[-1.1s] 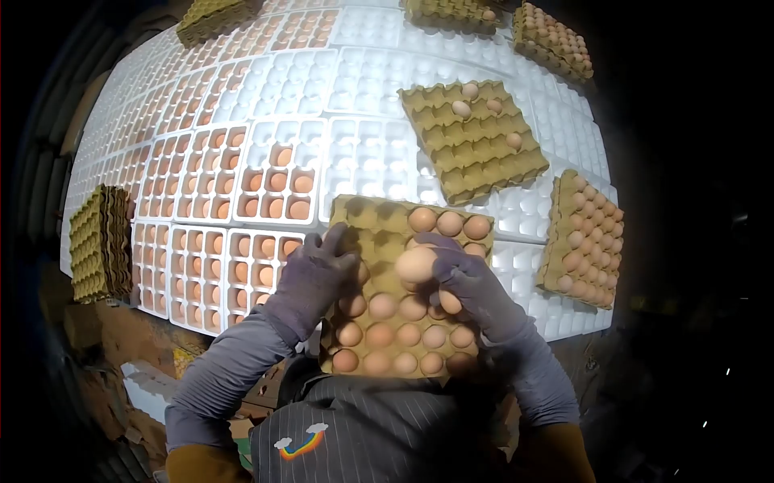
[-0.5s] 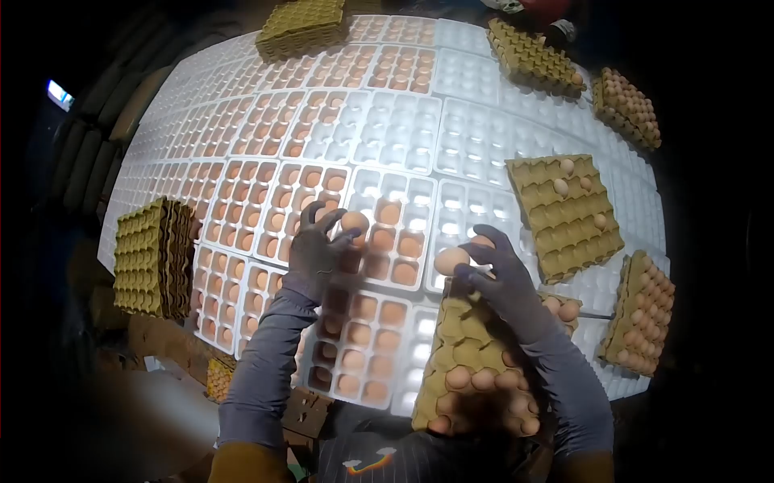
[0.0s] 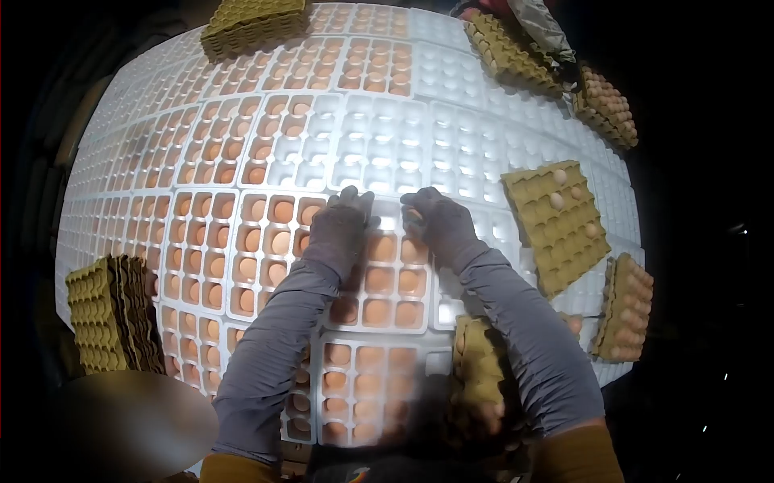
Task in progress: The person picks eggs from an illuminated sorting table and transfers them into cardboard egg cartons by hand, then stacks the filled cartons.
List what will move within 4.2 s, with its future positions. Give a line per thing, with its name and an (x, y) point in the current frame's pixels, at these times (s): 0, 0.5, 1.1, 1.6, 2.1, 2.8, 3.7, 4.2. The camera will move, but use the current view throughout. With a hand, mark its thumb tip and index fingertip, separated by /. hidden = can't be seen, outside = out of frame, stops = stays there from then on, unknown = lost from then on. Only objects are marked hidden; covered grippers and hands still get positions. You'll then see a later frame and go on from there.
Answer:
handful of brown eggs: hidden hidden (552, 358) (567, 361) (583, 368) (544, 379) (274, 154) (297, 143)
handful of brown eggs: (575, 339) (575, 339) (575, 339) (576, 337) (584, 342) (608, 378) (342, 147) (330, 142)
left hand: (372, 220)/(371, 196) (391, 205)/(402, 175) (549, 340)/(562, 323) (547, 346)/(543, 332) (568, 363)/(578, 344) (531, 375)/(523, 340) (288, 162)/(285, 146) (302, 123)/(294, 104)
right hand: (410, 214)/(405, 195) (463, 201)/(464, 173) (562, 338)/(567, 316) (572, 332)/(578, 328) (580, 351)/(583, 334) (615, 385)/(591, 356) (333, 144)/(336, 132) (342, 165)/(340, 140)

